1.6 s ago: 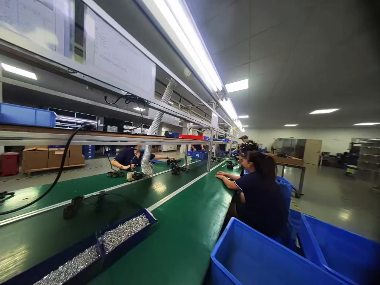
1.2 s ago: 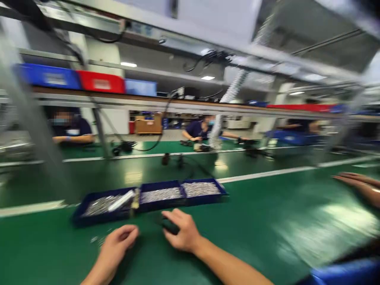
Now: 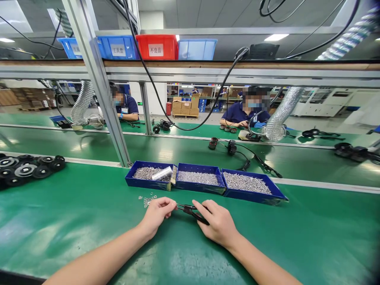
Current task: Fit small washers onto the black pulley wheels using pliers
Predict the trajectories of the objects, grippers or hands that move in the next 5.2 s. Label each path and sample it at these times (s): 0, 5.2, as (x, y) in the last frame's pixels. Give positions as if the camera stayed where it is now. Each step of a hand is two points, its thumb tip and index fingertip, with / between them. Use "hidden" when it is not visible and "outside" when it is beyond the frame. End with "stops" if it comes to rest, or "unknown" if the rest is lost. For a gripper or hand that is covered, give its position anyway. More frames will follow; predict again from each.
left hand: (179, 202)/(176, 209) (116, 191)/(112, 187)

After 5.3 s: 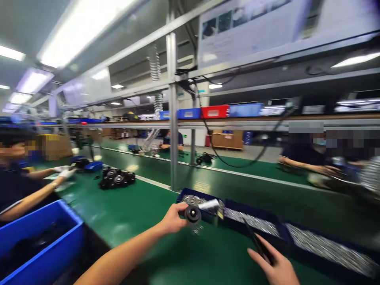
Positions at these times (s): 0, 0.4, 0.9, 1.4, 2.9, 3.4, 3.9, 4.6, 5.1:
black circlip pliers: (259, 244) (251, 263) (248, 263) (248, 269) (250, 277) (246, 270) (240, 264) (241, 269) (242, 274)
black pulley wheel on arm: (192, 214) (222, 253) (224, 250) (222, 251) (224, 255) (222, 246) (218, 239) (221, 250) (221, 251)
small metal ring washer: hidden (227, 247) (226, 248) (224, 252) (225, 259) (224, 250) (220, 242) (223, 250) (223, 253)
left hand: (197, 225)/(193, 219) (231, 264)/(226, 261) (231, 256)/(229, 254) (228, 256)/(227, 255) (230, 258)/(227, 258) (223, 244)/(219, 246) (221, 239)/(216, 241) (225, 254)/(217, 251) (225, 253)/(217, 251)
right hand: (253, 248)/(253, 236) (262, 277)/(247, 248) (265, 277)/(247, 248) (264, 277)/(248, 252) outside/(248, 259) outside/(246, 254) (250, 279)/(243, 249) outside/(240, 253) outside/(240, 258)

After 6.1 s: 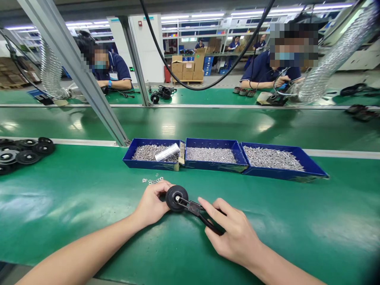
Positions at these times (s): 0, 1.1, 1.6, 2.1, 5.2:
black circlip pliers: (198, 211) (199, 212) (197, 212) (202, 204) (196, 204)
left hand: (184, 203)/(173, 201) (184, 203)/(173, 201) (185, 203)/(172, 201) (185, 204)/(174, 198) (109, 161)/(110, 161)
right hand: (214, 221)/(199, 200) (213, 222)/(200, 201) (212, 222)/(198, 202) (215, 215)/(202, 195) (196, 213)/(189, 193)

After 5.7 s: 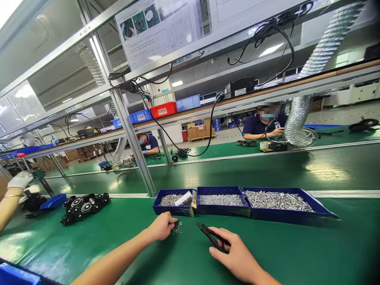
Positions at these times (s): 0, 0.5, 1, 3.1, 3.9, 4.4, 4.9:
left hand: (174, 224)/(178, 227) (174, 232)/(180, 236) (177, 231)/(188, 233) unknown
right hand: (212, 248)/(205, 231) (213, 249)/(205, 231) (212, 251)/(205, 234) (216, 254)/(206, 232) (216, 252)/(208, 237) (219, 242)/(212, 221) (220, 243)/(211, 226)

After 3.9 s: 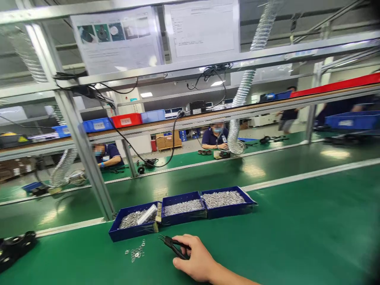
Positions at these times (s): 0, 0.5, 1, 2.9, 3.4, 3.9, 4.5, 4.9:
black circlip pliers: (174, 246) (179, 240) (176, 249) hidden hidden (175, 244) (181, 236) (182, 234)
black pulley wheel on arm: hidden hidden (13, 268) hidden hidden (115, 242) (162, 250) (161, 256)
small metal ring washer: hidden hidden (155, 242) hidden hidden (158, 235) (165, 230) (168, 227)
right hand: (178, 264)/(171, 249) (181, 251)/(176, 231) (182, 252)/(174, 236) unknown

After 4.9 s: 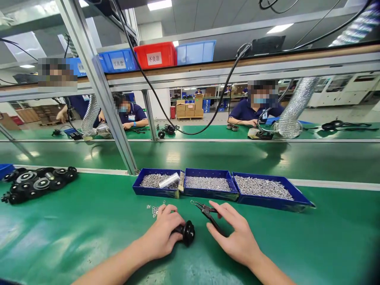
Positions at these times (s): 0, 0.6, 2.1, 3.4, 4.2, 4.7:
black circlip pliers: (209, 214) (205, 227) (201, 234) (199, 233) (197, 231) (196, 233)
black pulley wheel on arm: (188, 233) (175, 216) (177, 219) (177, 220) (175, 215) (176, 215)
small metal ring washer: (192, 202) (185, 215) (180, 222) (179, 224) (176, 219) (177, 220)
left hand: (176, 236)/(185, 231) (180, 221)/(177, 214) (180, 222)/(180, 217) (177, 220)/(180, 207) (175, 216)/(177, 205) (172, 215)/(178, 205)
right hand: (212, 222)/(209, 202) (212, 229)/(206, 211) (217, 235)/(202, 218) (212, 236)/(198, 219) (208, 236)/(198, 216) (207, 240)/(194, 220)

